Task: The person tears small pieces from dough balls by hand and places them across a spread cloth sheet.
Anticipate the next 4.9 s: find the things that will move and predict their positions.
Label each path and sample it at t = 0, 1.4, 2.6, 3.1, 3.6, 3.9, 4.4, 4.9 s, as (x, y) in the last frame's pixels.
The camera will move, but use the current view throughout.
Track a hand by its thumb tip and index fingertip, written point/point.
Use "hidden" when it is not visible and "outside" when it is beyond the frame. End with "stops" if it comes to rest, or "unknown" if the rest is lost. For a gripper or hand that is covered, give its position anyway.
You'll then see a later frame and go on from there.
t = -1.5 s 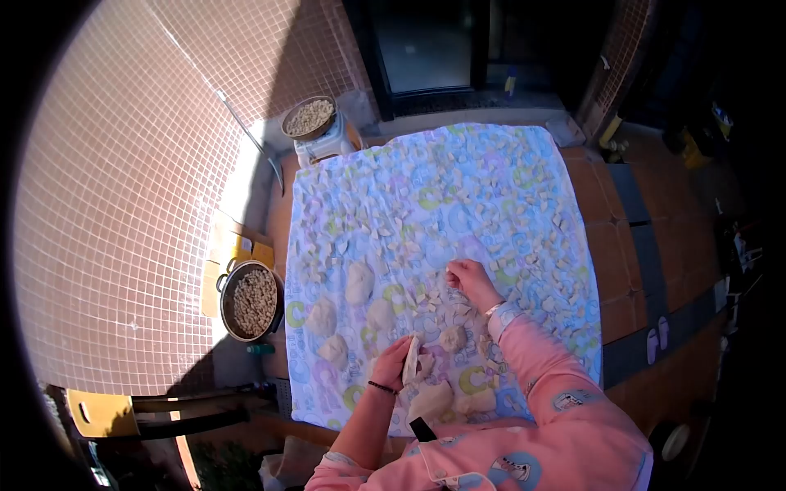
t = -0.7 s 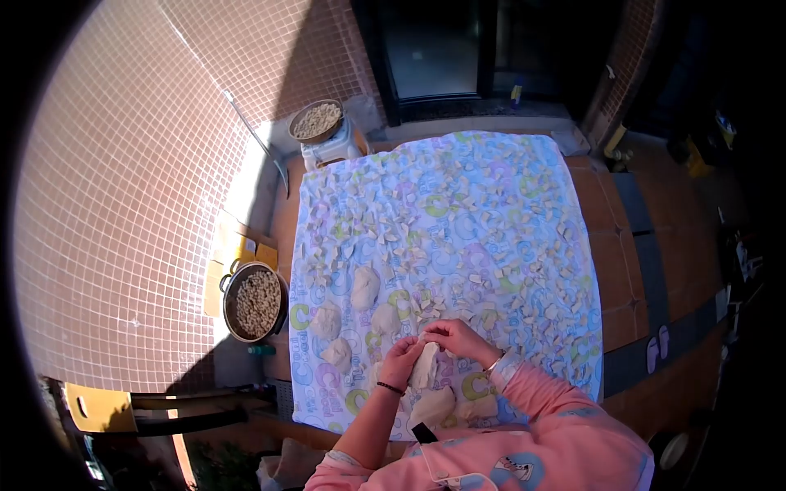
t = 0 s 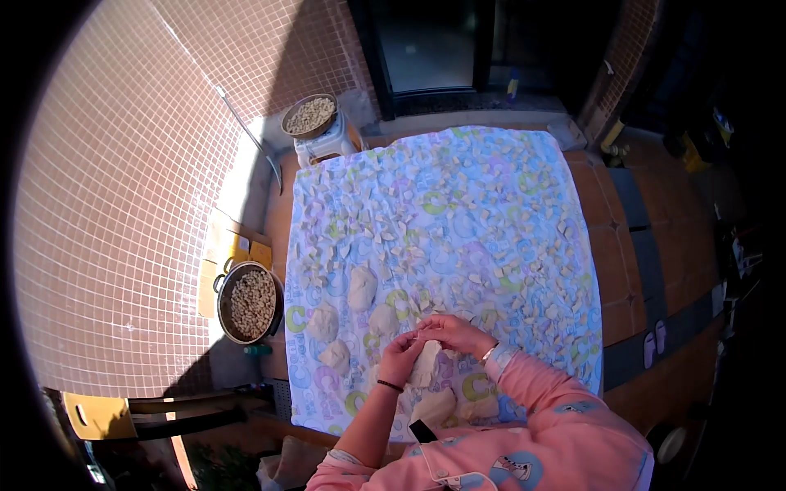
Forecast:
left hand: (420, 339)/(422, 333) (410, 342)/(415, 335) (411, 348)/(409, 339) (432, 358)/(428, 345) (427, 355)/(424, 342) (419, 359)/(417, 349) (411, 362)/(410, 352) (436, 353)/(436, 343)
right hand: (426, 327)/(421, 328) (431, 318)/(428, 320) (432, 295)/(433, 294) (442, 353)/(440, 348) (458, 305)/(455, 311) (463, 238)/(465, 235) (461, 242)/(461, 231) (448, 337)/(445, 336)

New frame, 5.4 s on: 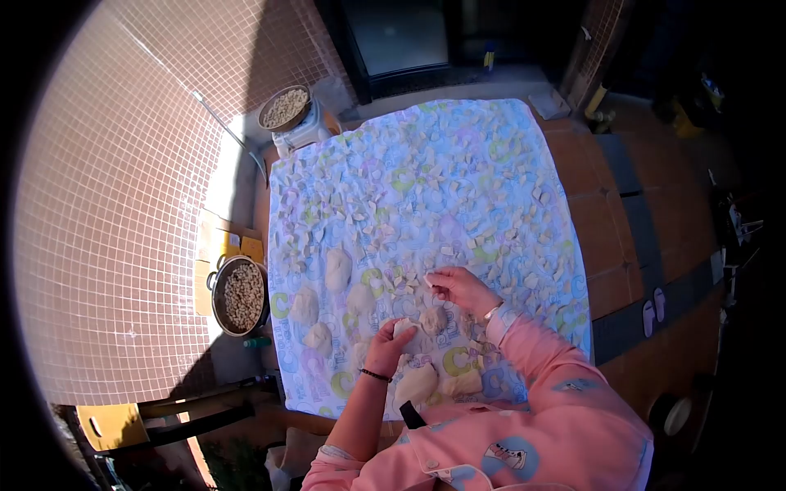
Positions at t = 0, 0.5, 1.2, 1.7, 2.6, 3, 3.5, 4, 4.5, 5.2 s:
large flattened dough piece: (404, 331) (388, 340) (384, 335) (386, 338) (371, 346) (380, 339) (377, 345) (365, 353) (374, 349) (377, 346)
left hand: (412, 331)/(412, 321) (393, 339)/(392, 330) (385, 331)/(385, 322) (391, 337)/(388, 327) (371, 342)/(372, 331) (378, 340)/(378, 329) (372, 340)/(373, 332) (364, 349)/(363, 341) (372, 346)/(373, 337) (378, 346)/(375, 336)
right hand: (432, 275)/(430, 281) (444, 198)/(450, 198) (418, 257)/(422, 259) (413, 338)/(412, 338) (403, 277)/(405, 273) (394, 343)/(394, 334) (409, 271)/(408, 270) (393, 220)/(396, 217) (406, 225)/(403, 218) (387, 342)/(385, 338)

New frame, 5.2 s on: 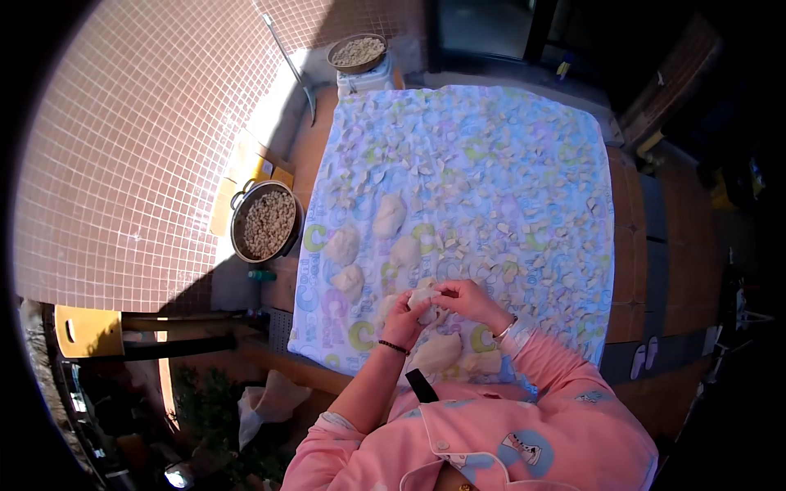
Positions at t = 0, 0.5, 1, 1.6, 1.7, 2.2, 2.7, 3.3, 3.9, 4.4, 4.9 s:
large flattened dough piece: (422, 301) (411, 309) (400, 309) (418, 315) (417, 315) (403, 316) (414, 312) (408, 315) (418, 312) (421, 318) (431, 323)
left hand: (424, 301)/(422, 291) (413, 304)/(414, 294) (400, 306)/(400, 295) (422, 321)/(423, 309) (421, 321)/(423, 308) (408, 317)/(409, 306) (418, 317)/(418, 307) (413, 318)/(413, 309) (421, 315)/(422, 308) (422, 317)/(425, 311) (433, 325)/(430, 318)
right hand: (436, 299)/(433, 294) (437, 247)/(440, 242) (426, 244)/(426, 240) (432, 317)/(430, 318) (432, 314)/(429, 316) (431, 270)/(435, 263) (423, 312)/(423, 312) (426, 256)/(432, 251) (427, 312)/(427, 312) (471, 259)/(476, 257) (447, 310)/(444, 310)

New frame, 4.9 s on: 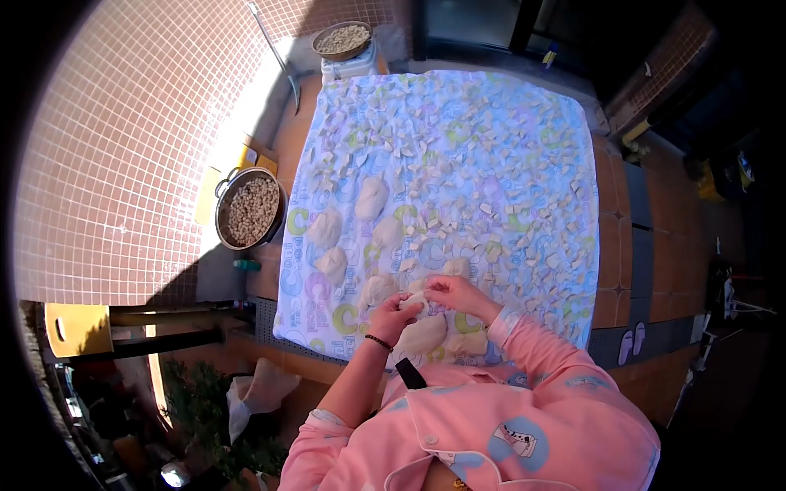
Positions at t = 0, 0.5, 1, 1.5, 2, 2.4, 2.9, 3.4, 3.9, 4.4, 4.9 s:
large flattened dough piece: (415, 302) (427, 316) (423, 309) (444, 319) (443, 313) (441, 312) (445, 324) (424, 316) (428, 334) (406, 315) (394, 312)
left hand: (417, 304)/(414, 297) (431, 321)/(427, 312) (428, 311)/(426, 303) (444, 322)/(447, 312) (445, 316)/(448, 305) (442, 313)/(444, 304) (444, 323)/(447, 319) (428, 317)/(429, 310) (425, 340)/(428, 331) (407, 320)/(409, 313) (397, 315)/(398, 307)
right hand: (430, 289)/(428, 289) (445, 307)/(441, 312) (470, 274)/(476, 269) (456, 322)/(453, 322) (472, 303)/(471, 303) (470, 304)/(474, 298) (456, 330)/(455, 331) (459, 316)/(464, 314) (435, 342)/(435, 341) (436, 302)/(440, 298) (418, 294)/(422, 284)

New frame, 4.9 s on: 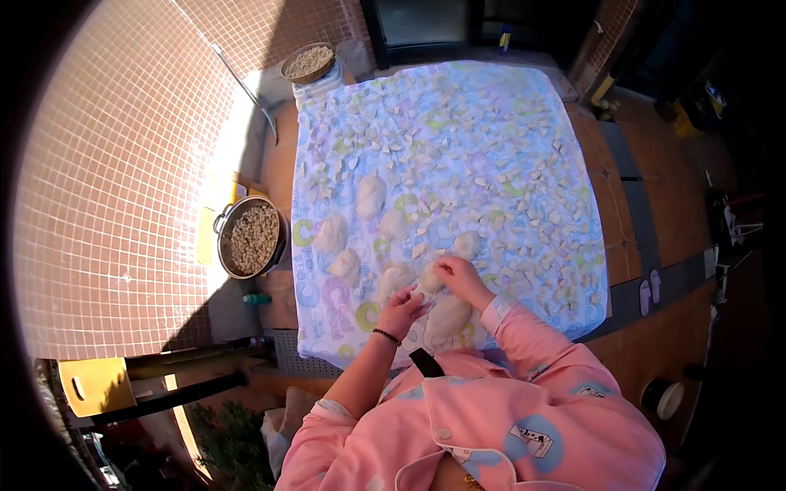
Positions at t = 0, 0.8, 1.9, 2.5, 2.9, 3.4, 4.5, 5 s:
left hand: (420, 296)/(419, 290) (429, 300)/(429, 295) (422, 311)/(421, 305) (418, 314)/(417, 309) (413, 317)/(413, 311) (409, 325)/(410, 319) (407, 291)/(409, 283) (424, 255)/(422, 247)
right hand: (436, 272)/(438, 262) (440, 291)/(435, 296) (491, 246)/(493, 242) (469, 224)/(466, 220) (427, 255)/(421, 253) (421, 249)/(416, 246) (439, 244)/(432, 240) (467, 290)/(464, 285)

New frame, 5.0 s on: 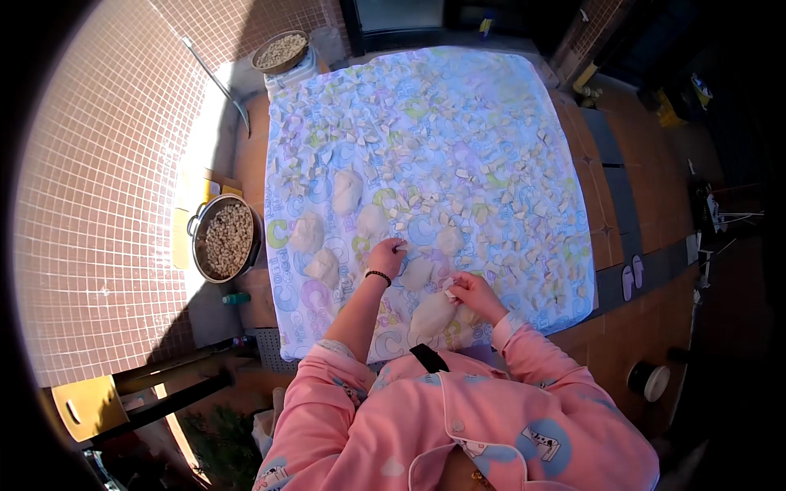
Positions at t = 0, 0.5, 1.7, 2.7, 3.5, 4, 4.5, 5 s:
small round dough ball: (450, 241) (450, 241) (450, 241) (461, 231) (428, 289) (431, 294) (418, 290) (424, 303)
left hand: (405, 253)/(402, 244) (401, 250)/(397, 243) (396, 249)/(390, 240) (422, 268)/(412, 257) (424, 289)/(428, 283) (424, 293)/(429, 286) (415, 290)/(419, 283) (426, 300)/(426, 291)
right hand: (452, 289)/(448, 283) (446, 278)/(447, 269) (429, 252)/(433, 242) (459, 242)/(463, 224) (442, 292)/(440, 291) (450, 294)/(445, 294) (469, 253)/(469, 247) (441, 296)/(437, 298)

